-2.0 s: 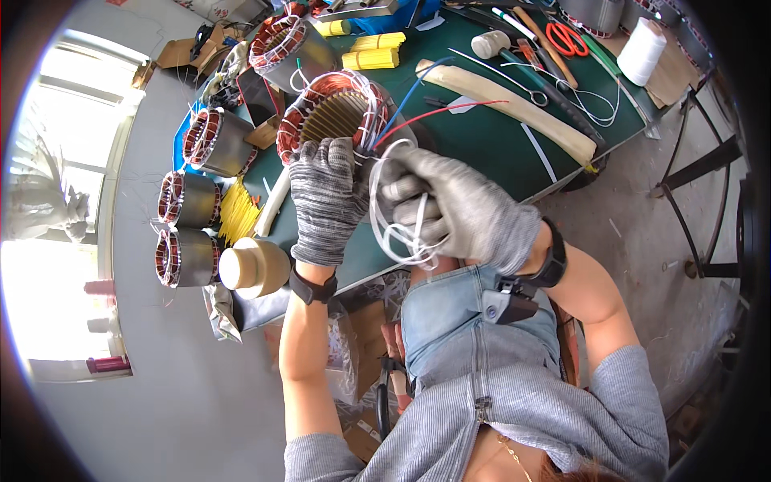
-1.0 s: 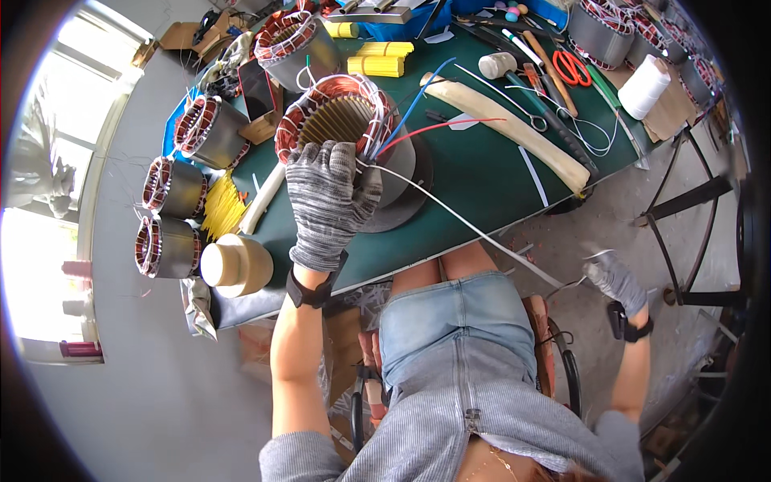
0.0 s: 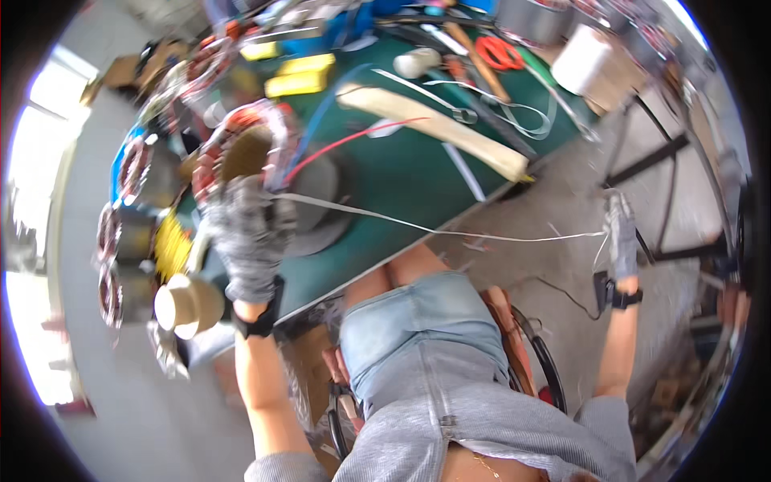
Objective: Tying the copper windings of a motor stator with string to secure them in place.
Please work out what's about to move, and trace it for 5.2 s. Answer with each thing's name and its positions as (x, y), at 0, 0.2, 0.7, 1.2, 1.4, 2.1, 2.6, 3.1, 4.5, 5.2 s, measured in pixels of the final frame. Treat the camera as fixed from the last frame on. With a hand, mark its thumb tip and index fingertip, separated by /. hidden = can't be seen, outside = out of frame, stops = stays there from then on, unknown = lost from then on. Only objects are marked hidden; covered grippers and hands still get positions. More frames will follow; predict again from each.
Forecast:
motor stator with copper windings and colored leads: (257, 163) (261, 168) (255, 167) (255, 167) (253, 167) (261, 164) (259, 162) (271, 162) (272, 165) (264, 163)
white binding string: (440, 231) (358, 244) (340, 245) (341, 245) (344, 246) (345, 273) (354, 274) (364, 277) (363, 273) (328, 242)
left hand: (271, 206)/(248, 185) (292, 200)/(269, 181) (296, 197)/(276, 174) (297, 197)/(277, 174) (296, 199)/(276, 173) (304, 194)/(272, 170) (304, 199)/(271, 173) (288, 192)/(269, 177) (279, 203)/(259, 184) (277, 199)/(263, 174)
right hand: (613, 205)/(610, 195) (383, 156)/(378, 159) (307, 147)/(298, 147) (301, 168)/(296, 159) (296, 170)/(293, 153) (304, 176)/(303, 162) (293, 170)/(295, 153) (363, 88)/(346, 86) (404, 72)/(394, 67) (344, 224)/(319, 200)

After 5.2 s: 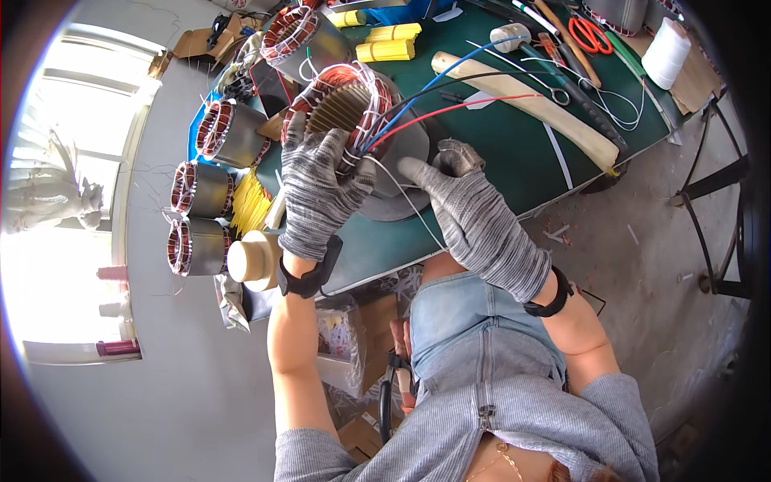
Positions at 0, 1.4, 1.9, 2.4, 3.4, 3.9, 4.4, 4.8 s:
motor stator with copper windings and colored leads: (352, 123) (347, 127) (344, 127) (349, 123) (338, 132) (349, 127) (350, 126) (350, 141)
white binding string: (416, 211) (411, 217) (426, 208) (544, 199) (410, 226) (403, 232) (398, 232) (409, 228)
left hand: (363, 162)/(350, 134) (370, 161)/(309, 96) (378, 161)/(358, 137) (384, 154)/(365, 133) (397, 153)/(377, 129) (394, 149)/(358, 121) (395, 156)/(371, 132) (404, 148)/(421, 97)
right hand: (434, 193)/(411, 165) (397, 117)/(371, 96) (432, 164)/(428, 140) (673, 333)/(672, 326) (312, 131)/(319, 148) (427, 180)/(416, 189) (373, 151)/(364, 158) (429, 167)/(421, 185)

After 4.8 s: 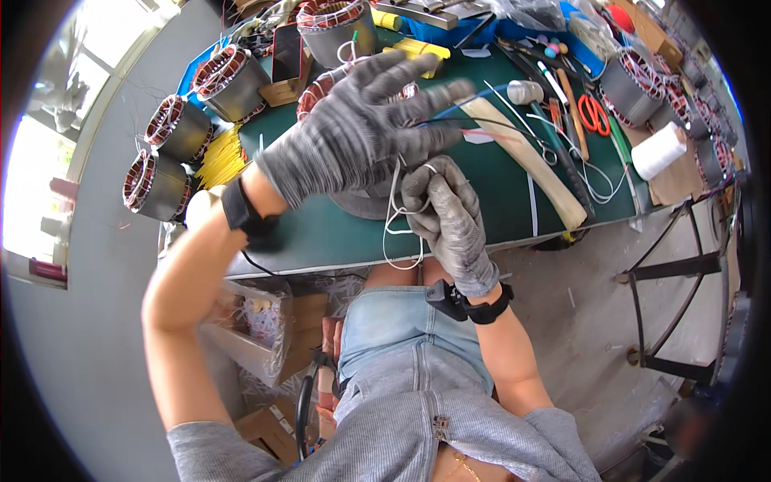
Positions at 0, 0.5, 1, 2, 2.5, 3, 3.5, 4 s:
motor stator with copper windings and colored leads: (367, 127) (399, 137) (386, 115) (373, 124) (379, 118) (371, 114) (370, 119) (372, 112)
white binding string: (398, 223) (399, 223) (400, 182) (367, 235) (420, 217) (444, 225) (454, 212) (469, 230)
left hand: (412, 151)/(447, 113) (387, 146)/(424, 113) (377, 161)/(400, 137) (371, 145)/(382, 131) (394, 144)/(406, 133) (415, 156)/(424, 123) (424, 165)/(418, 121) (401, 147)/(420, 117)
right hand: (435, 174)/(420, 188) (402, 197)/(401, 172) (441, 154)/(424, 169) (520, 295)/(521, 275) (455, 222)/(462, 203) (447, 157)/(445, 140) (424, 157)/(448, 151) (495, 252)/(478, 238)

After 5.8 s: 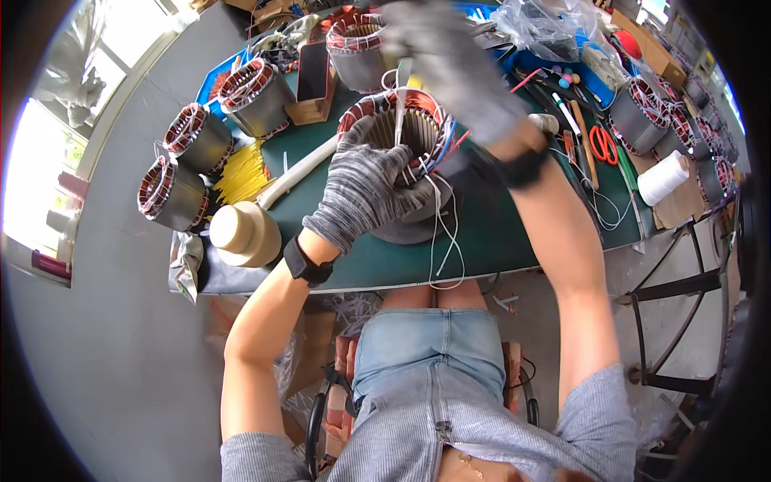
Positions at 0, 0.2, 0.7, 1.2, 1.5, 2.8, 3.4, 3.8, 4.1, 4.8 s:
motor stator with copper windings and colored leads: (396, 147) (399, 145) (403, 147) (399, 146) (400, 144) (390, 150) (395, 158) (396, 155) (409, 155) (393, 162)
white binding string: (443, 223) (437, 209) (498, 186) (454, 236) (461, 271) (466, 205) (468, 215) (463, 227) (446, 246) (441, 248)
left hand: (415, 186)/(407, 156) (427, 182)/(419, 143) (419, 180)/(417, 144) (432, 178)/(433, 144) (438, 181)/(433, 138) (448, 193)/(436, 164) (477, 257)/(480, 241) (387, 176)/(384, 152) (430, 172)/(419, 151) (402, 190)/(386, 147)
right hand: (404, 42)/(387, 39) (527, 167)/(530, 155) (619, 218)/(605, 201) (569, 244)/(562, 231) (450, 156)/(459, 139) (457, 124)/(419, 106) (503, 177)/(480, 178) (426, 139)/(404, 143) (396, 137)/(375, 126) (411, 153)/(401, 154)

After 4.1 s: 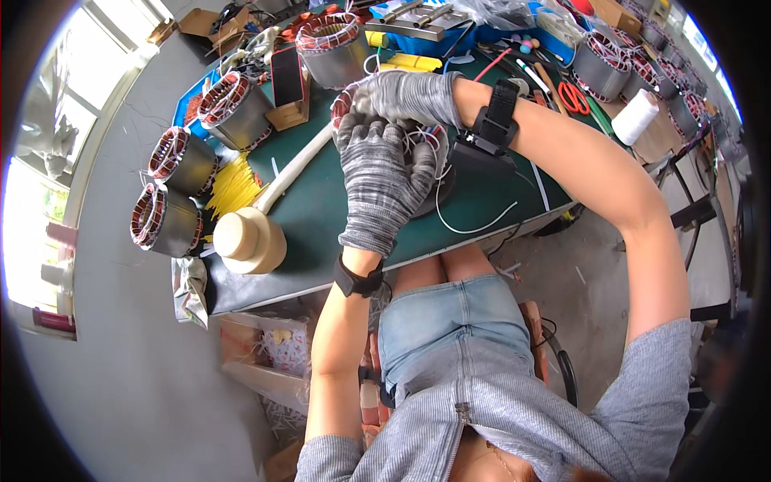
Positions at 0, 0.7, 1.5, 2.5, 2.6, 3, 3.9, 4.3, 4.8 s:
motor stator with copper windings and colored leads: (395, 135) (384, 141) (391, 122) (396, 129) (401, 128) (426, 129) (395, 123) (397, 129) (388, 129)
white binding string: (446, 217) (446, 212) (420, 225) (452, 226) (444, 244) (448, 226) (437, 211) (448, 175) (465, 210)
left hand: (418, 146)/(404, 129) (397, 165)/(375, 128) (407, 158)/(405, 132) (401, 152)/(390, 127) (419, 151)/(407, 113) (378, 73)/(394, 71) (382, 150)/(364, 96) (377, 151)/(370, 113) (374, 151)/(388, 122)
right hand: (377, 124)/(354, 118) (400, 129)/(389, 132) (427, 190)/(417, 184) (531, 288)/(526, 270) (520, 268)/(512, 246) (471, 177)/(479, 167) (454, 108)/(445, 98) (513, 164)/(495, 148) (580, 224)/(571, 219)

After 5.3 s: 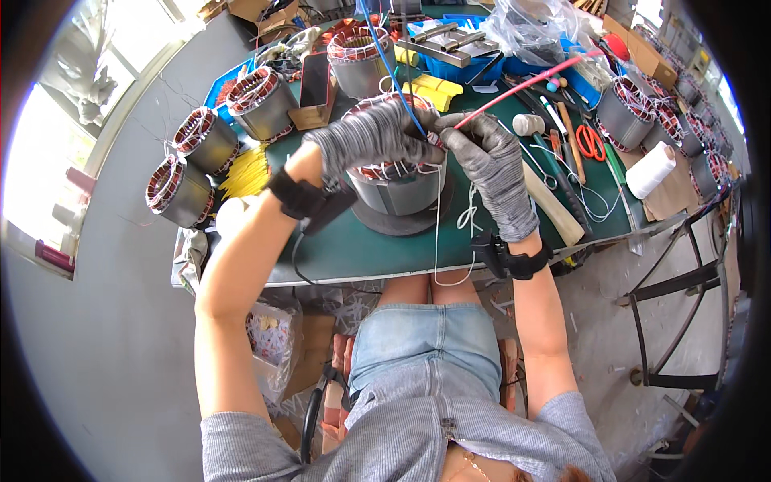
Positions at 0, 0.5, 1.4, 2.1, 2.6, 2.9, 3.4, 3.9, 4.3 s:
motor stator with copper windings and colored leads: (395, 163) (397, 159) (405, 146) (419, 155) (397, 145) (409, 154) (398, 142) (409, 129) (401, 139)
white binding string: (452, 235) (448, 235) (453, 220) (466, 208) (452, 211) (443, 208) (430, 233) (462, 192) (435, 214)
left hand: (436, 156)/(441, 134) (430, 142)/(434, 130) (396, 9)/(401, 20) (423, 149)/(446, 125) (413, 179)/(412, 158) (413, 173)/(423, 157) (410, 177)/(415, 159) (407, 194)/(419, 168) (410, 189)/(424, 174)
right hand: (448, 136)/(443, 128) (432, 151)/(429, 135) (405, 84)/(393, 65) (442, 76)/(442, 65) (466, 159)/(455, 171) (375, 145)/(362, 132) (480, 178)/(474, 183) (379, 150)/(360, 126) (467, 162)/(468, 164)

